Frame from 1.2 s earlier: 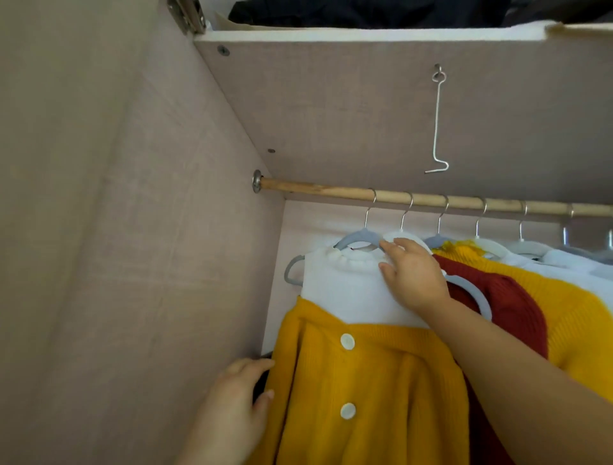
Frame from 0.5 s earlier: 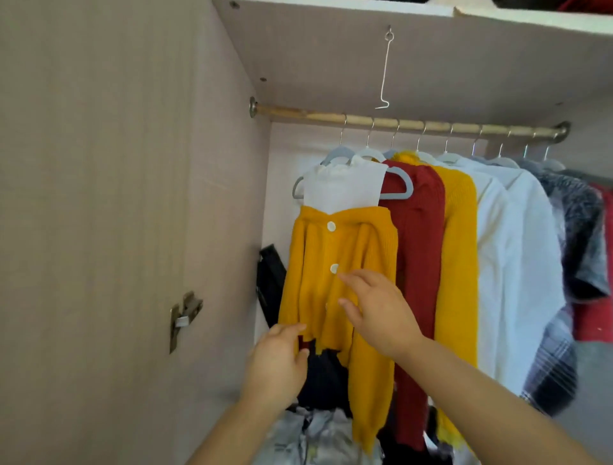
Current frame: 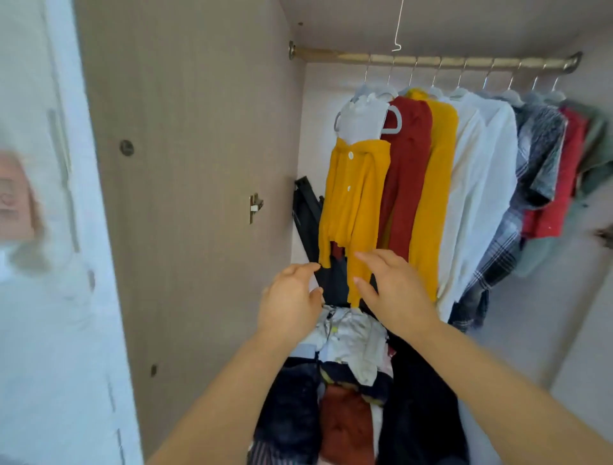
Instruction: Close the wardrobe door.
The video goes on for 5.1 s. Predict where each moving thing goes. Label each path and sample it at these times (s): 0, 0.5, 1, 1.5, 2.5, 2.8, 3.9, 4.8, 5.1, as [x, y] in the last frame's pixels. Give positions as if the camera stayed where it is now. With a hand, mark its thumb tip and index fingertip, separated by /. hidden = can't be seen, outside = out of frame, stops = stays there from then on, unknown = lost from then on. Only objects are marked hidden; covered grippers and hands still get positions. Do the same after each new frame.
left white patterned wardrobe door: [168, 230] [168, 230] [121, 116] [223, 110] [325, 146] [327, 150] hidden [365, 154] [365, 154]
right white patterned wardrobe door: [590, 369] [590, 369] [590, 369] [590, 369] [590, 369] [590, 369] outside outside [577, 179]
left hand: [317, 279]/[316, 252] [151, 266]/[164, 202] [50, 201]/[50, 131] [274, 262]/[240, 176] [394, 242]/[405, 208] [397, 235]/[406, 206] unknown
right hand: [356, 278]/[357, 252] [275, 259]/[277, 207] [34, 135]/[41, 66] [259, 102]/[266, 68] [416, 177]/[417, 158] [412, 173]/[416, 157] unknown

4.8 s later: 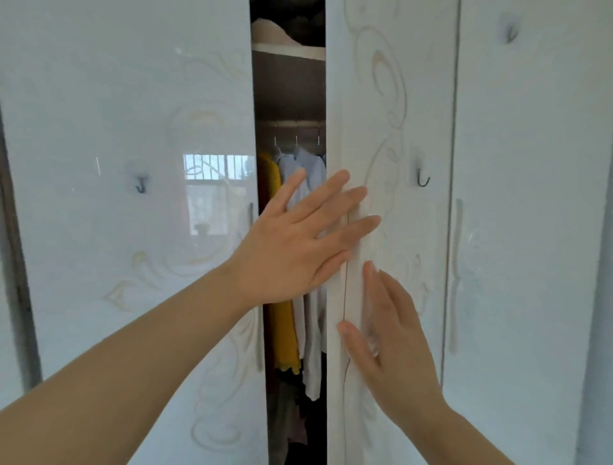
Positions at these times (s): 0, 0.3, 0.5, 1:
right white patterned wardrobe door: [393, 230] [369, 226] [363, 224] [356, 217]
left hand: [347, 238]/[370, 208] [271, 230]/[286, 207] [260, 230]/[271, 209] [253, 247]/[255, 223]
right hand: [338, 324]/[364, 265] [270, 288]/[290, 245] [259, 276]/[277, 240] [270, 267]/[274, 245]

